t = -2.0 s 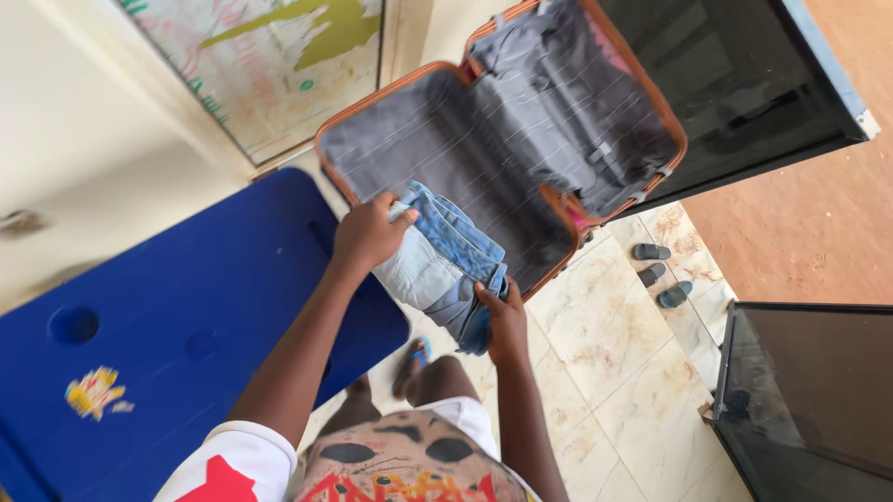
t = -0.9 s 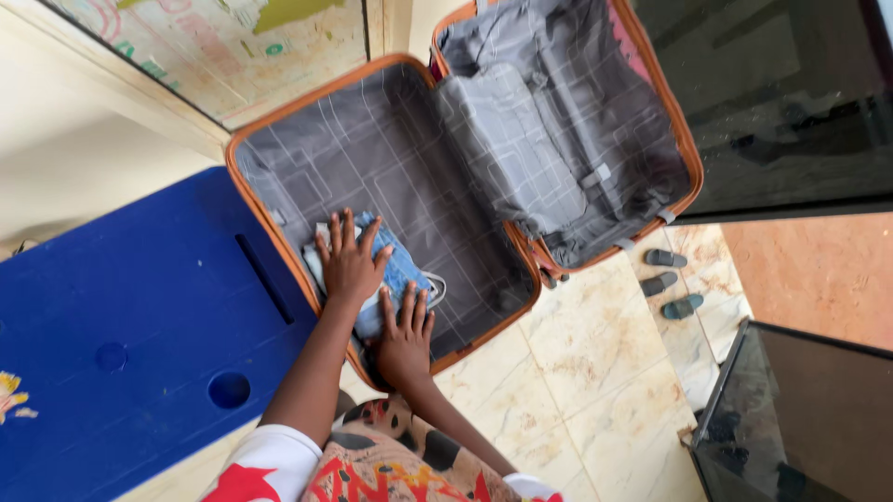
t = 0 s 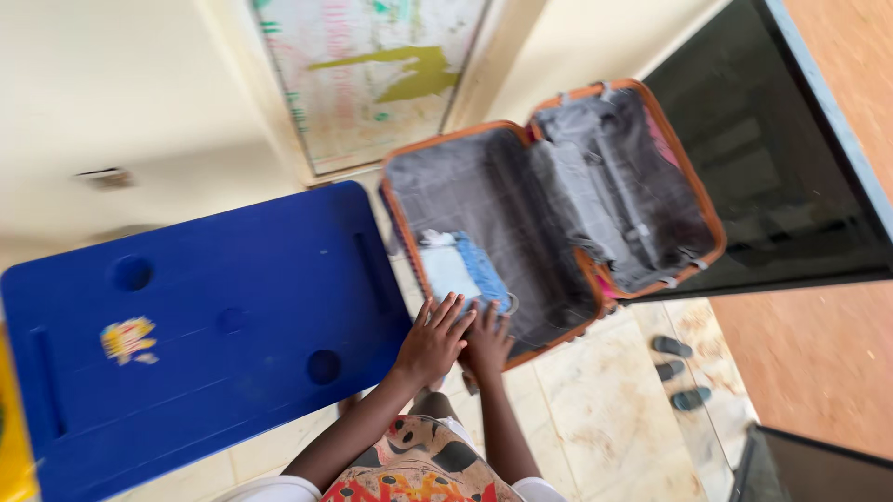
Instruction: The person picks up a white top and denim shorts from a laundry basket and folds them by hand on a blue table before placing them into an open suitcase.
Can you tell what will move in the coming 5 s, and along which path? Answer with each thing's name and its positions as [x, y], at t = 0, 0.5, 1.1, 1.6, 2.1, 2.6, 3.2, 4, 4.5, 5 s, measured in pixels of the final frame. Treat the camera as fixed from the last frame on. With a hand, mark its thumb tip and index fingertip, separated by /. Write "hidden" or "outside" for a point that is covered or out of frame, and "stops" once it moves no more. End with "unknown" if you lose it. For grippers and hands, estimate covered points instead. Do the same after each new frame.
pale frayed denim shorts with white pockets: hidden hidden outside outside outside outside outside outside [18, 433] [185, 365]
left hand: [465, 340]/[470, 308] [279, 389]/[268, 358] [97, 493]/[78, 459] outside outside outside outside outside outside [115, 397]/[150, 392]
right hand: [456, 335]/[477, 302] [310, 389]/[328, 335] [132, 454]/[147, 399] outside outside outside outside outside [59, 430]/[62, 423] [202, 394]/[199, 389]

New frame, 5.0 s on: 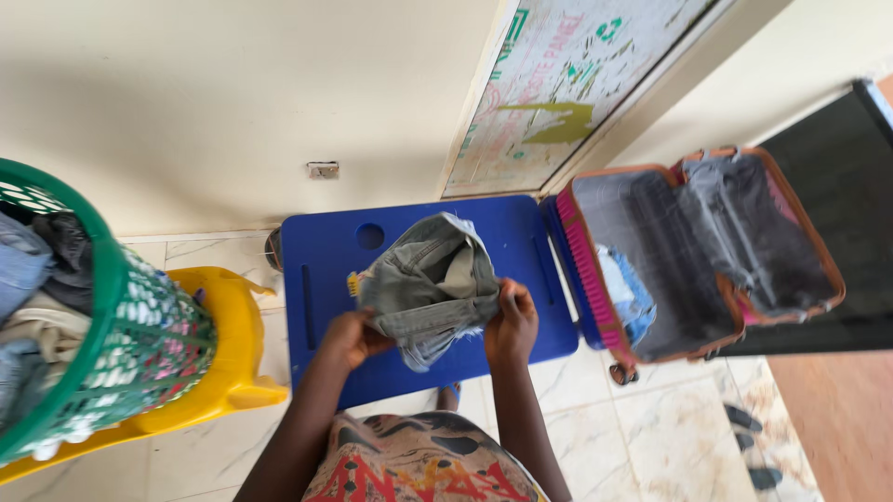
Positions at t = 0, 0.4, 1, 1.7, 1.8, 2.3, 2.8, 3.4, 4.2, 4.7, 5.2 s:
pale frayed denim shorts with white pockets: [430, 290] [480, 283] [464, 301] [451, 257] [444, 258] [456, 241] [446, 288] [467, 289] [448, 285] [449, 264] [461, 238]
left hand: [373, 309]/[383, 314] [536, 295]/[527, 286] [408, 290]/[413, 282] [409, 275]/[389, 272] [400, 273]/[373, 268] [408, 279]/[415, 280] [504, 293]/[505, 277] [465, 283]/[467, 273] [428, 290]/[423, 287] [445, 261]/[443, 274] [496, 248]/[459, 204]
right hand: [503, 291]/[501, 287] [494, 292]/[477, 284] [487, 293]/[477, 281] [509, 229]/[508, 219] [510, 228]/[507, 216] [561, 205]/[557, 190] [464, 284]/[454, 277] [468, 270]/[462, 272] [507, 241]/[502, 240] [514, 238]/[530, 208] [504, 274]/[516, 239]

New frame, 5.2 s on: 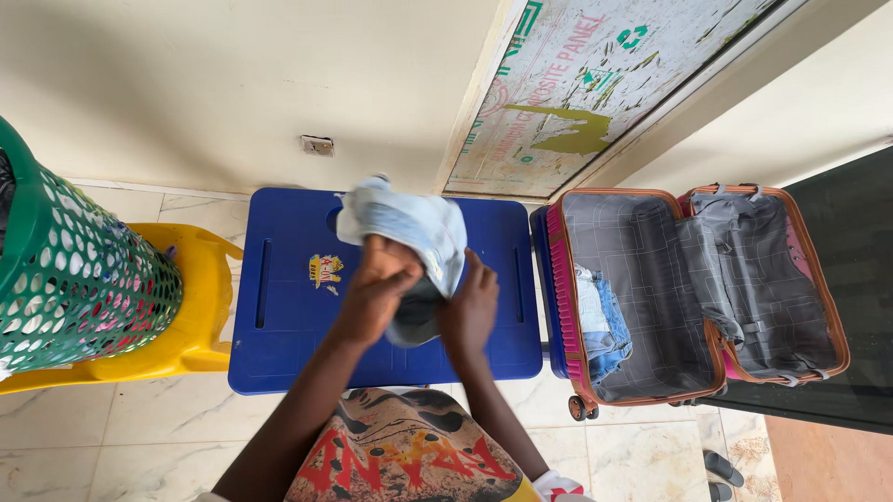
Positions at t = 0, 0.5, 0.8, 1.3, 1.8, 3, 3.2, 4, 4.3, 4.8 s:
pale frayed denim shorts with white pockets: [407, 248] [404, 318] [401, 299] [407, 281] [408, 285] [376, 286] [371, 285] [355, 288] [372, 273] [367, 283]
left hand: [416, 270]/[396, 213] [351, 324]/[341, 323] [381, 318]/[370, 312] [331, 245]/[325, 238] [331, 329]/[338, 322] [337, 306]/[348, 317] [340, 317]/[337, 327] [325, 321]/[312, 309] [346, 253]/[352, 232] [393, 337]/[390, 309]
right hand: [448, 296]/[466, 261] [503, 276]/[501, 257] [426, 325]/[419, 305] [482, 260]/[476, 235] [477, 340]/[469, 338] [336, 319]/[337, 289] [372, 294]/[378, 270] [385, 282]/[371, 260] [381, 325]/[392, 292] [432, 312]/[414, 297]

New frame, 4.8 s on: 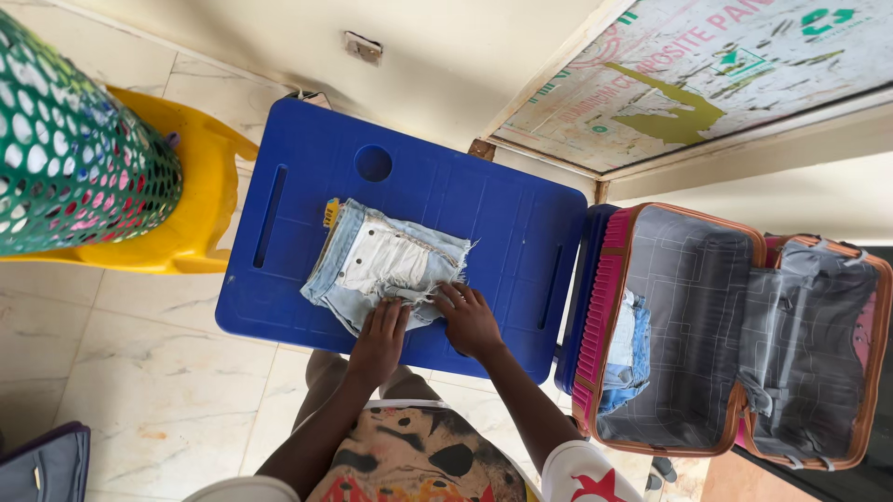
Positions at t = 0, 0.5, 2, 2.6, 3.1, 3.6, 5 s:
pale frayed denim shorts with white pockets: [385, 266] [382, 276] [355, 284] [347, 283] [357, 288] [352, 281] [429, 330]
left hand: [399, 338]/[404, 306] [381, 325]/[388, 310] [321, 311]/[318, 314] [321, 308]/[311, 311] [340, 291]/[328, 282] [327, 289]/[312, 275] [387, 261]/[386, 278]
right hand: [450, 322]/[435, 298] [464, 318]/[458, 275] [397, 255]/[399, 250] [342, 273]/[338, 251] [349, 283]/[349, 273] [370, 246]/[367, 237] [425, 349]/[469, 308]

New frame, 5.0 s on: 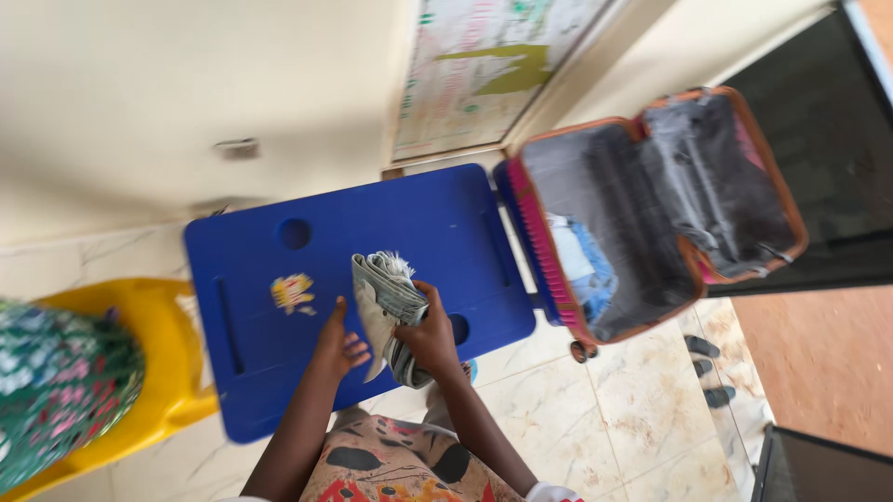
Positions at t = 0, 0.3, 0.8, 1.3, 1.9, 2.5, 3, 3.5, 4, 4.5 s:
pale frayed denim shorts with white pockets: [391, 317] [471, 297] [595, 288] [639, 290] [650, 287] [636, 290] [640, 288] [642, 291] [648, 286] [648, 286]
left hand: [343, 295]/[353, 312] [429, 267]/[437, 259] [577, 274]/[566, 270] [629, 288]/[609, 283] [659, 294]/[654, 263] [662, 315]/[657, 271] [631, 316]/[653, 276] [637, 308]/[661, 272] [652, 314]/[649, 276] [536, 331]/[525, 303]
right hand: [396, 330]/[411, 283] [512, 317]/[520, 276] [661, 288]/[660, 253] [696, 263]/[680, 243] [677, 265]/[666, 248] [662, 285]/[661, 264] [681, 275]/[676, 269] [671, 287]/[670, 275] [638, 311]/[641, 274] [548, 337]/[553, 286]

